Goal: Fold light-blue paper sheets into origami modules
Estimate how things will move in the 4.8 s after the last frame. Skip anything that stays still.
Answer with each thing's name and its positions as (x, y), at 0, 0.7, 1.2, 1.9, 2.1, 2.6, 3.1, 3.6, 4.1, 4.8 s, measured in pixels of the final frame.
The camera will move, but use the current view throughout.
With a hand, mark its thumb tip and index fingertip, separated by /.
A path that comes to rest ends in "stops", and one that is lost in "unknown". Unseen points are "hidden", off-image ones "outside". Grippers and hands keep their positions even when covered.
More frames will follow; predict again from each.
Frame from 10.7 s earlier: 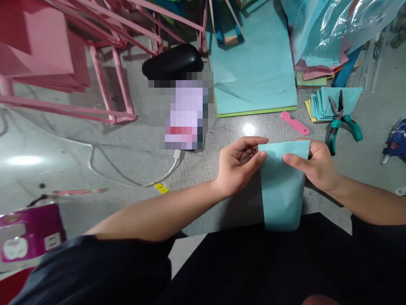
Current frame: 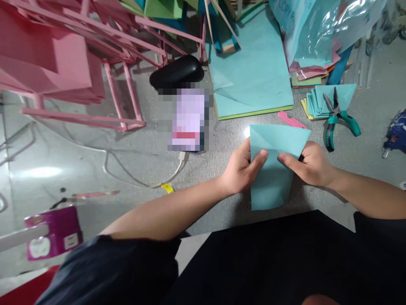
light-blue paper sheet: (275, 164) (274, 162) (282, 166) (276, 157) (275, 151) (273, 149) (273, 149) (282, 153) (271, 173) (275, 176)
left hand: (269, 150)/(269, 146) (267, 145)/(266, 141) (265, 147)/(264, 139) (262, 151)/(259, 140) (271, 156)/(252, 127) (272, 153)/(250, 132) (268, 146)/(254, 143) (265, 169)/(276, 160) (275, 190)/(281, 149) (275, 186)/(286, 164)
right hand: (276, 157)/(289, 165) (278, 154)/(286, 153) (284, 139)/(287, 141) (289, 142)/(281, 138) (285, 145)/(281, 130) (279, 148)/(289, 150) (285, 151)/(293, 144) (292, 140)/(286, 144) (280, 168)/(277, 158) (278, 170)/(278, 167)

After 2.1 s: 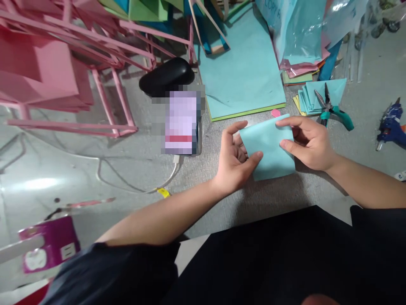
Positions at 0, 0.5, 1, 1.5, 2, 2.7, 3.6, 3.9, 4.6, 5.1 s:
light-blue paper sheet: (269, 149) (267, 147) (266, 148) (276, 151) (265, 172) (269, 174) (270, 156) (270, 155) (268, 161) (267, 162)
left hand: (265, 155)/(245, 126) (265, 152)/(243, 131) (260, 145)/(248, 143) (260, 168)/(269, 158) (271, 188)/(275, 147) (269, 184)/(280, 161) (257, 157)/(257, 152) (258, 157)/(258, 155) (260, 165)/(261, 155) (253, 151)/(257, 150)
right hand: (278, 143)/(273, 128) (273, 147)/(283, 147) (278, 149)/(286, 142) (284, 137)/(278, 142) (274, 166)/(270, 156) (271, 169)/(272, 165) (277, 161)/(274, 157) (278, 159)/(275, 157) (280, 156)/(278, 157) (281, 152)/(279, 154)

